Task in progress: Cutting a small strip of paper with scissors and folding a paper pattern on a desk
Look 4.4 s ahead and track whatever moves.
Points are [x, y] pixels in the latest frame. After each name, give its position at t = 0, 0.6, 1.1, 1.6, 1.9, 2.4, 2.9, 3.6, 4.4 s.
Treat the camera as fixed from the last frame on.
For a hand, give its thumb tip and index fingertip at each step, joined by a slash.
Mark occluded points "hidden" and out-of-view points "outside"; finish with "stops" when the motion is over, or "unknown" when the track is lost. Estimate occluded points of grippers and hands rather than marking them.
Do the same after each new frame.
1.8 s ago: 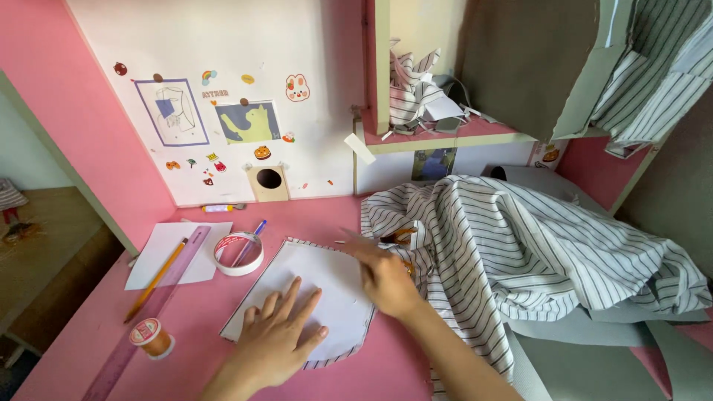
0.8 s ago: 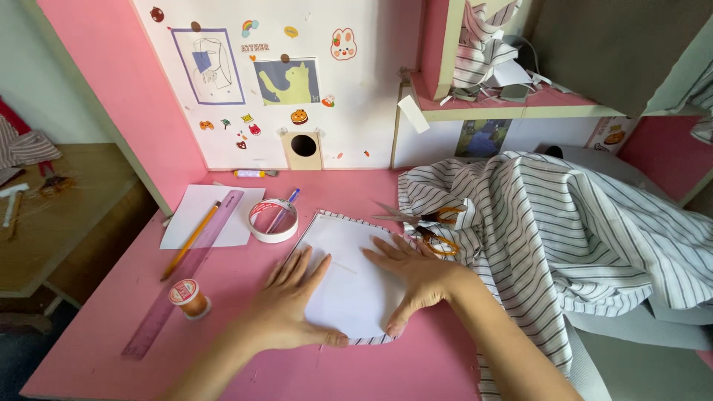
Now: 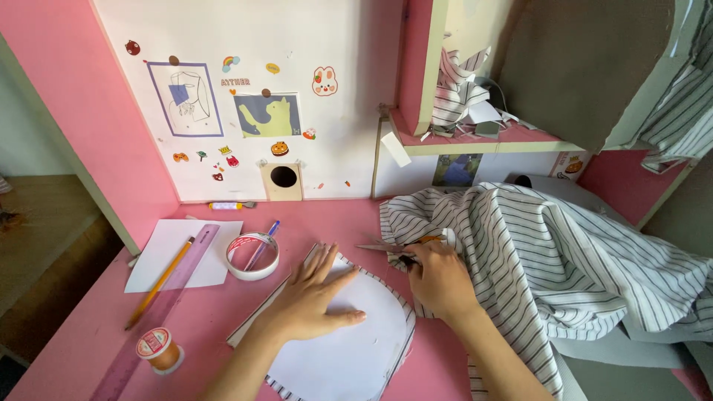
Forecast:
white paper pattern: [332, 332] [337, 342] [338, 348] [342, 336] [343, 298] [347, 271] [318, 240] [340, 276] [329, 272]
cut piece of striped fabric: [384, 286] [378, 291] [388, 312] [390, 278] [346, 386] [360, 347] [330, 316] [348, 356] [339, 345]
orange-handled scissors: [401, 252] [408, 253] [404, 229] [404, 235] [439, 233] [441, 228] [427, 232] [436, 246] [421, 241]
left hand: [362, 314]/[356, 269] [331, 287]/[316, 271] [338, 292]/[329, 261] [324, 271]/[324, 265] [294, 231]/[290, 225] [326, 267]/[313, 232] [288, 241]/[278, 214] [316, 261]/[307, 232] [310, 265]/[300, 241]
right hand: [413, 265]/[407, 248] [424, 271]/[419, 233] [413, 252]/[418, 229] [392, 246]/[392, 222] [459, 230]/[424, 213] [400, 245]/[419, 210] [412, 237]/[406, 237] [420, 268]/[414, 247] [395, 262]/[406, 232]

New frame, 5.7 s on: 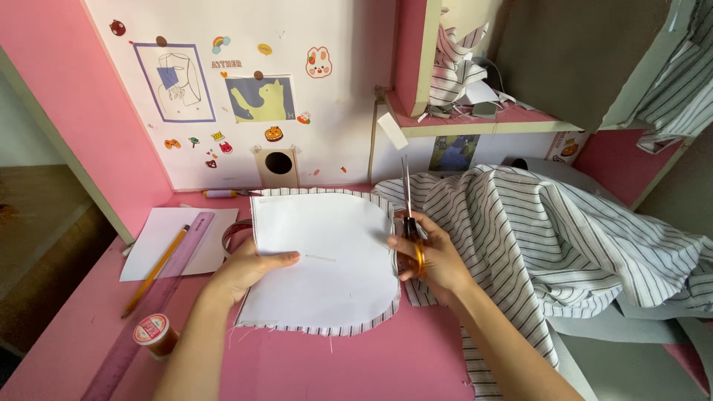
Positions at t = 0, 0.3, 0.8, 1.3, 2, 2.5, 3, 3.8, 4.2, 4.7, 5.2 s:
white paper pattern: [323, 261] [322, 260] [320, 255] [322, 263] [338, 307] [328, 293] stops
cut piece of striped fabric: [332, 330] [331, 331] [330, 322] [332, 332] [329, 382] stops
orange-handled scissors: [411, 226] [414, 227] [413, 224] [404, 251] [426, 257] [423, 262] stops
left hand: [303, 260]/[294, 239] [303, 258]/[294, 240] [303, 253]/[293, 239] [305, 262]/[294, 244] [320, 294]/[320, 216] [405, 361]/[369, 339] [393, 352]/[383, 326] [376, 344]/[379, 327] [390, 352]/[377, 326] [392, 351]/[375, 326] [378, 327]/[377, 324]
right hand: [389, 242]/[396, 217] [390, 244]/[397, 213] [391, 241]/[396, 213] [378, 259]/[388, 231] [423, 265]/[429, 241] [414, 263]/[407, 224] [399, 247]/[387, 231] outside/[380, 356] outside/[386, 377] outside/[369, 367] outside/[360, 360]

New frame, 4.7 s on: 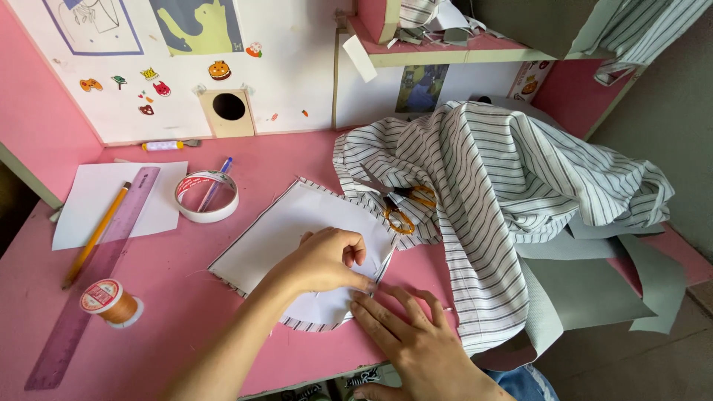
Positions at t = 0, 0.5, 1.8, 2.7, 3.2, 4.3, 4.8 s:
cut piece of striped fabric: [306, 325] [306, 325] [306, 325] [306, 325] [306, 325] [373, 297] [370, 306]
left hand: [373, 288]/[355, 267] [359, 267]/[357, 264] [336, 304]/[330, 310] [333, 309]/[333, 312] [333, 309]/[330, 313] [259, 222]/[267, 227] [258, 264]/[276, 233]
right hand: [352, 392]/[353, 304] [328, 399]/[344, 298] [351, 384]/[348, 305] outside/[357, 301] [328, 391]/[351, 298] [449, 275]/[438, 273] [437, 275]/[442, 283]

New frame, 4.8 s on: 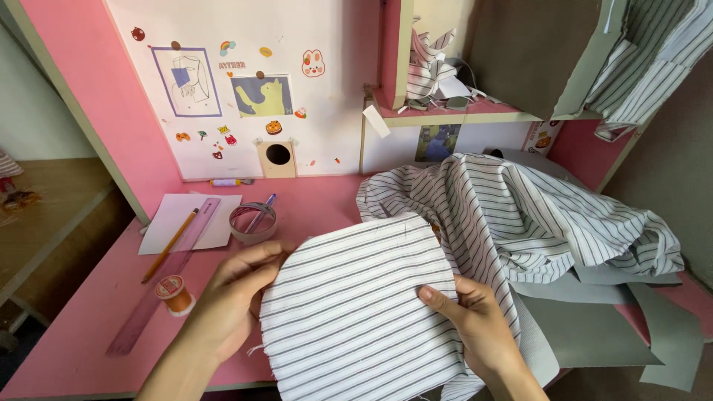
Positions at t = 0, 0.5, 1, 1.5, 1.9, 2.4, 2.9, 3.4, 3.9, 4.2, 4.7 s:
white paper pattern: hidden hidden hidden hidden hidden hidden hidden [403, 335] [367, 325] [366, 304] [366, 297]
cut piece of striped fabric: [362, 312] [360, 313] [348, 318] [351, 310] [353, 306] [355, 306] [355, 304] [355, 293] [300, 269] [295, 255] [256, 252]
left hand: [280, 267]/[296, 247] [281, 259]/[294, 260] [289, 251]/[297, 243] [404, 363]/[419, 350] [424, 370]/[415, 364] [424, 387]/[420, 370] [411, 368]/[415, 373] [354, 284]/[357, 285] [270, 207]/[275, 211] [257, 200]/[265, 194] [201, 186]/[207, 187]
right hand: [421, 293]/[425, 300] [416, 296]/[425, 311] [415, 309]/[412, 286] [411, 304]/[417, 324] [434, 345]/[421, 315] [434, 377]/[450, 339] [412, 378]/[447, 342] [413, 380]/[455, 339] [441, 380]/[512, 325] [449, 368]/[530, 311] [460, 351]/[541, 311]

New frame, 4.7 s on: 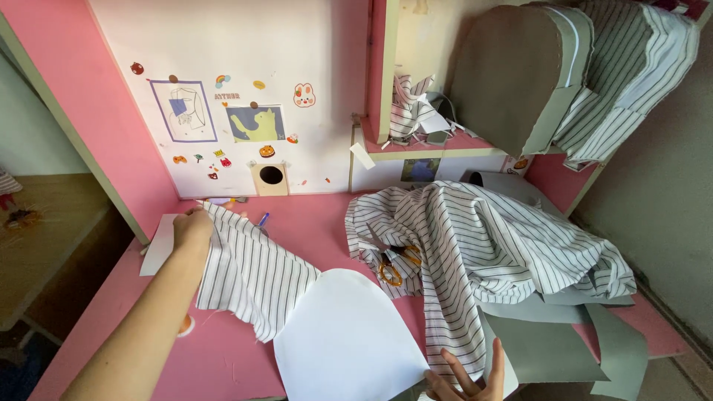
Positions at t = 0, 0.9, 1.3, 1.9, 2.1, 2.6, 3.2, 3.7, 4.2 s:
white paper pattern: [345, 340] [329, 325] [323, 320] [246, 315] [246, 315] [326, 300] [320, 316] [323, 307] [323, 307]
cut piece of striped fabric: [251, 273] [201, 240] [189, 224] [291, 253] [325, 289] [444, 81] [456, 79] stops
white tape roll: [248, 244] [248, 244] [248, 244] [248, 244] [248, 244] [248, 244] [248, 244] [250, 244] [334, 242]
left hand: [200, 214]/[205, 213] [147, 202]/[143, 190] [134, 173]/[130, 172] [222, 155]/[224, 165] [289, 206]/[285, 227] [296, 321]/[295, 288] [306, 345]/[323, 281] [253, 261]/[250, 259] [318, 231]/[311, 247]

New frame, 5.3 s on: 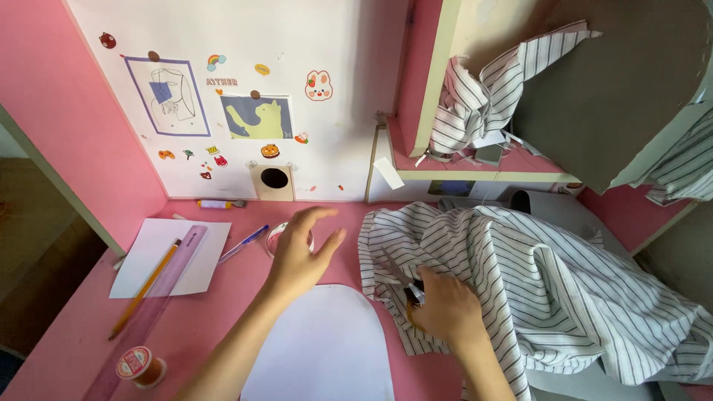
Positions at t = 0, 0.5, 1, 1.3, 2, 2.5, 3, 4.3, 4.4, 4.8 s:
orange-handled scissors: [412, 294] [410, 270] [388, 271] [423, 246] [340, 301] [333, 306] [332, 308] [333, 314] [333, 315] [385, 271]
small white paper strip: [389, 173] [391, 175] [389, 173] [393, 175] [307, 252] [310, 253] [308, 254] [305, 258] [293, 253] [326, 286]
left hand: [340, 231]/[336, 213] [390, 186]/[383, 186] [385, 174]/[372, 161] [389, 179]/[379, 165] [298, 255]/[281, 228] [302, 257]/[286, 236] [301, 257]/[287, 236] [289, 244]/[291, 245] [278, 239]/[280, 241] [321, 262]/[322, 264]
right hand: [416, 310]/[418, 278] [405, 284]/[411, 248] [380, 271]/[370, 263] [406, 249]/[400, 241] [329, 319]/[328, 296] [319, 321]/[321, 294] [318, 322]/[318, 293] [317, 331]/[317, 309] [319, 331]/[314, 313] [350, 284]/[369, 258]

